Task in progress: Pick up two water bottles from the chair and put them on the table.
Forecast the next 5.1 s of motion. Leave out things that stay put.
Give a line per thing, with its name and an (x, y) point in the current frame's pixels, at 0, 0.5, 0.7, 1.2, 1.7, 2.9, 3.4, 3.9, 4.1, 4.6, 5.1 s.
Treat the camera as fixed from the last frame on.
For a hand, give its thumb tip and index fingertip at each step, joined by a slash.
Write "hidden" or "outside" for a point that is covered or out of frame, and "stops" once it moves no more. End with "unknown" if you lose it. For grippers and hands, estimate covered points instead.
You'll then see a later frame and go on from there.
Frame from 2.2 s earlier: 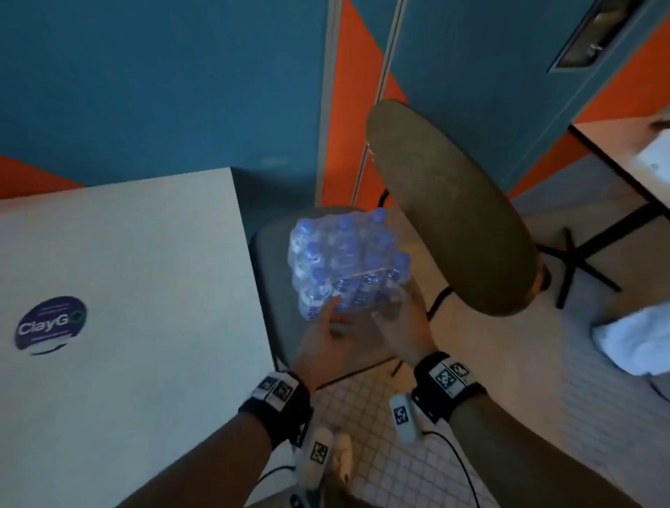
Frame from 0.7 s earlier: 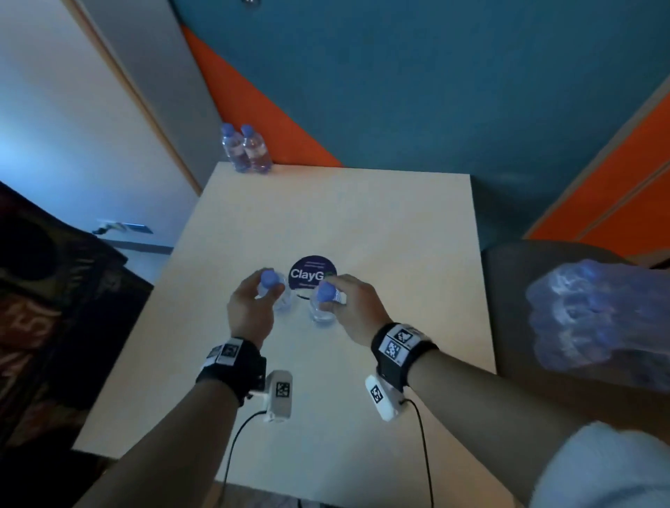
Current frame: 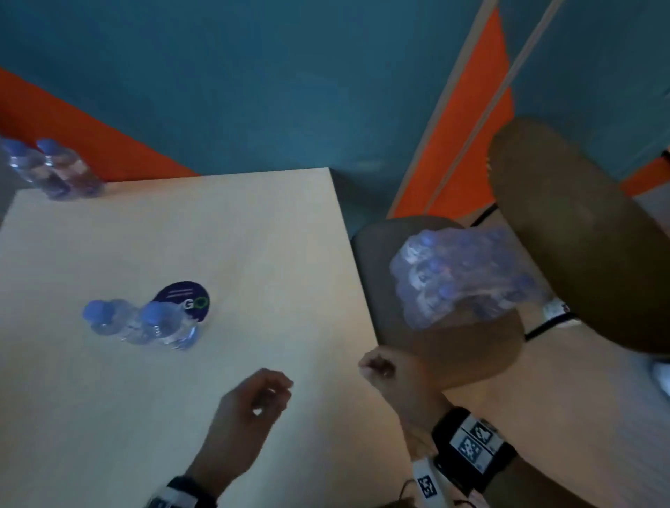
small water bottle with blue cap: hidden (465, 269) (465, 269) (468, 282) (407, 354) (211, 280) stops
small water bottle with blue cap: (518, 292) (518, 292) (518, 292) (506, 298) (479, 348) (251, 277) stops
small water bottle with blue cap: (461, 244) (461, 244) (461, 244) (461, 244) (461, 244) (461, 244) (461, 244) (449, 245) (461, 262) (484, 351) (183, 372)
small water bottle with blue cap: hidden (498, 263) (498, 263) (498, 263) (498, 263) (498, 263) (498, 263) (495, 278) (511, 303) (533, 345) (266, 346)
left hand: (282, 400)/(289, 390) (497, 317)/(470, 270) (479, 302)/(458, 257) (480, 295)/(476, 282) (400, 350)/(402, 328) (322, 310)/(328, 308) (507, 312)/(498, 294) (466, 289)/(477, 291) (474, 296)/(486, 300) (493, 366)/(484, 337) (210, 370)/(181, 352)
right hand: (364, 373)/(361, 370) (503, 310)/(511, 283) (498, 316)/(518, 274) (505, 303)/(511, 285) (481, 344)/(483, 325) (375, 335)/(376, 333) (485, 300)/(485, 304) (485, 281)/(489, 282) (490, 311)/(501, 291) (517, 373)/(522, 340) (260, 369)/(264, 330)

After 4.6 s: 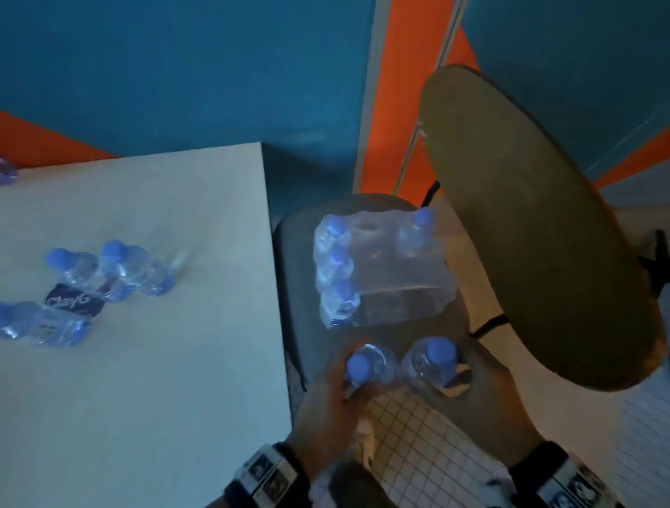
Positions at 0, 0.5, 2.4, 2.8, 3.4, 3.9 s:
small water bottle with blue cap: (370, 366) (37, 373) hidden hidden hidden (53, 360)
small water bottle with blue cap: (432, 360) (115, 349) hidden hidden hidden (116, 327)
small water bottle with blue cap: (418, 229) (418, 229) (418, 229) (413, 267) (405, 324) (180, 389)
small water bottle with blue cap: (340, 302) (340, 302) hidden (465, 318) (476, 326) (288, 347)
left hand: (380, 383)/(376, 348) (57, 373)/(31, 353) unknown
right hand: (415, 392)/(430, 352) (107, 375)/(121, 332) unknown

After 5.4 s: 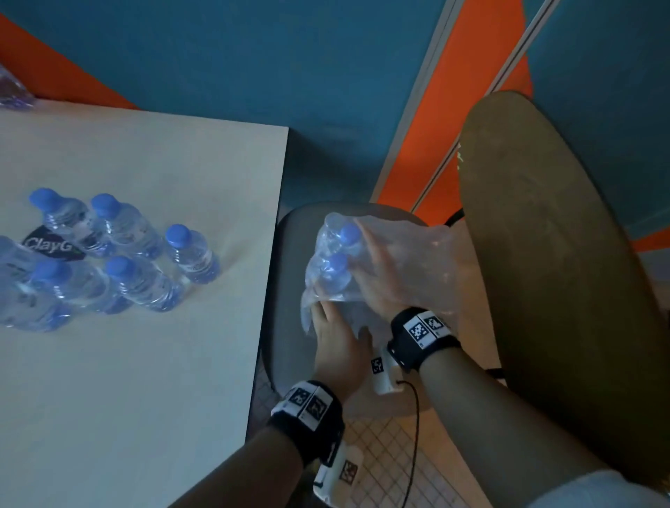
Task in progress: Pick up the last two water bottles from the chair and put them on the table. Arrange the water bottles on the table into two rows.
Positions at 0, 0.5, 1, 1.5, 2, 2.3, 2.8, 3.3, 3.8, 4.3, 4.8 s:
small water bottle with blue cap: (333, 274) (337, 283) (340, 292) (345, 345) (101, 372) (83, 354) outside outside outside stops
small water bottle with blue cap: (341, 237) (383, 279) (391, 331) (400, 352) (227, 380) (159, 342) stops
clear plastic bottle-pack wrap: (385, 272) (384, 288) (384, 288) (378, 290) stops
right hand: (339, 258)/(353, 223) (377, 277)/(386, 267) (394, 337)/(395, 308) (393, 374)/(401, 342) (225, 401)/(228, 365) (135, 361)/(147, 334) outside outside outside outside outside

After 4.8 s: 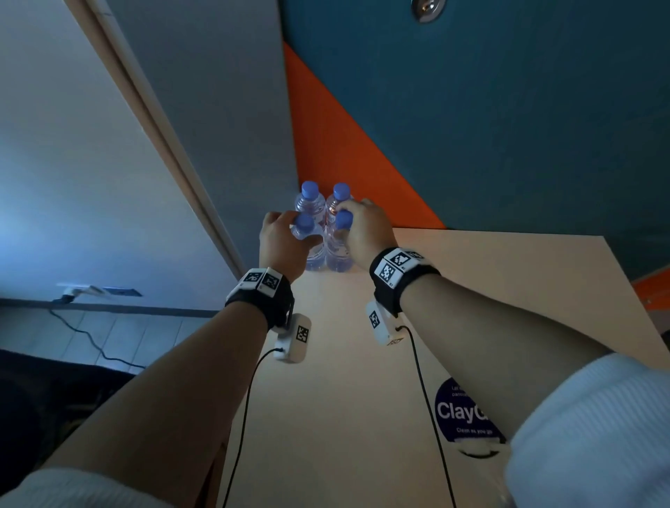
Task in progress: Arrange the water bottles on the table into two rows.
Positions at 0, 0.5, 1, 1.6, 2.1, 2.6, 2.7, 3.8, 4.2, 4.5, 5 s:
small water bottle with blue cap: (555, 405) (555, 405) (555, 405) (555, 405) (555, 405) hidden hidden (549, 409) (339, 382) (300, 321) (304, 296)
small water bottle with blue cap: outside outside outside outside (312, 357) (306, 271) (306, 266) (305, 260) stops
small water bottle with blue cap: (636, 507) (636, 507) (636, 507) (636, 507) hidden hidden hidden (611, 479) (419, 386) (345, 320) (343, 294)
small water bottle with blue cap: outside outside outside outside (372, 352) (343, 272) (343, 266) (342, 257) stops
left hand: (319, 238)/(301, 221) (362, 267)/(342, 236) outside outside (339, 380)/(315, 345) (321, 288)/(301, 257) (322, 282)/(301, 252) (576, 446)/(568, 397) (373, 411)/(338, 368) (320, 342)/(298, 311) (323, 316)/(298, 283)
right hand: (352, 232)/(338, 214) (384, 267)/(391, 256) outside outside (361, 379)/(372, 338) (334, 290)/(346, 254) (333, 283)/(345, 249) outside/(622, 453) (418, 420)/(424, 371) (340, 343)/(345, 312) (332, 319)/(346, 278)

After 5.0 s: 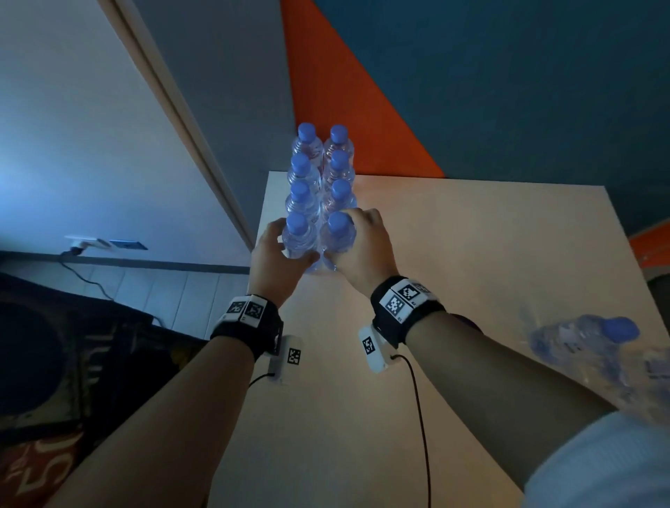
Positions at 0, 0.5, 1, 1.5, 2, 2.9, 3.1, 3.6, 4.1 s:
small water bottle with blue cap: (582, 337) (582, 337) (590, 334) (393, 347) (297, 299) (309, 282) stops
small water bottle with blue cap: (647, 402) (647, 402) (633, 404) (494, 362) (341, 298) (351, 284) stops
small water bottle with blue cap: outside outside outside outside outside outside outside outside (366, 386)
small water bottle with blue cap: outside outside outside outside outside outside outside outside (571, 428)
left hand: (318, 256)/(294, 224) (496, 328)/(503, 303) (599, 368)/(595, 323) (428, 371)/(395, 334) (316, 320)/(294, 287) (479, 352)/(477, 321) (662, 410)/(658, 340) outside (408, 401)/(366, 371)
right hand: (326, 257)/(341, 219) (650, 389)/outside (647, 428)/(651, 390) (492, 390)/(510, 343) (333, 321)/(342, 289) (597, 385)/(612, 364) outside outside (549, 452)/(568, 402)

